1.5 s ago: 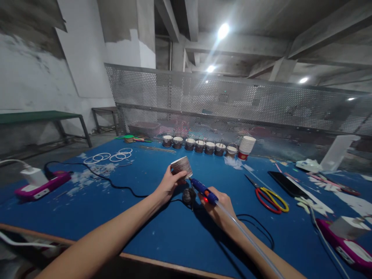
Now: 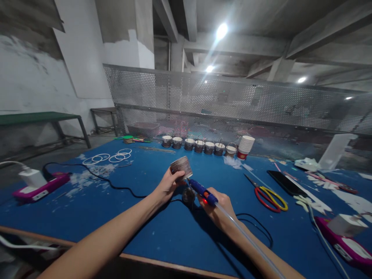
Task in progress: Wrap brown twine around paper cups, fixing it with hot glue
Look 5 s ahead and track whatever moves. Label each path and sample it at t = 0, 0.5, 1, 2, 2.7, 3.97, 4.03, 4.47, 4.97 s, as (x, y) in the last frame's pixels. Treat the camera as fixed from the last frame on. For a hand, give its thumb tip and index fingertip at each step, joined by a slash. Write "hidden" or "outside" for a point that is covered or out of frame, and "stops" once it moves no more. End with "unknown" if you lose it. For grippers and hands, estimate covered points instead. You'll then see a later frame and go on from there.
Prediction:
blue hot glue gun: (204, 193) (207, 192) (204, 194) (207, 192) (207, 191) (210, 187) (211, 187) (217, 180) (216, 180)
left hand: (185, 172)/(182, 165) (184, 172)/(182, 166) (185, 174)/(182, 167) (184, 173)/(181, 166) (182, 173)/(180, 166) (178, 174)/(183, 169) (178, 174)/(183, 168) (179, 172)/(179, 166) (182, 171)/(174, 162)
right hand: (202, 195)/(204, 201) (204, 193)/(206, 201) (202, 195)/(204, 202) (203, 193)/(206, 202) (203, 192)/(210, 202) (204, 190)/(212, 202) (205, 190)/(212, 203) (210, 182)/(213, 195) unknown

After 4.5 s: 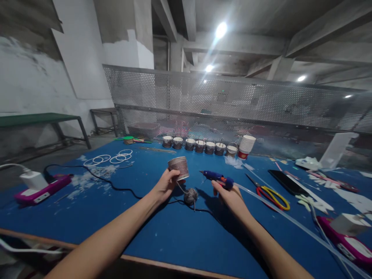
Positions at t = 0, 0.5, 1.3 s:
left hand: (180, 172)/(180, 167) (183, 172)/(175, 163) (184, 171)/(172, 159)

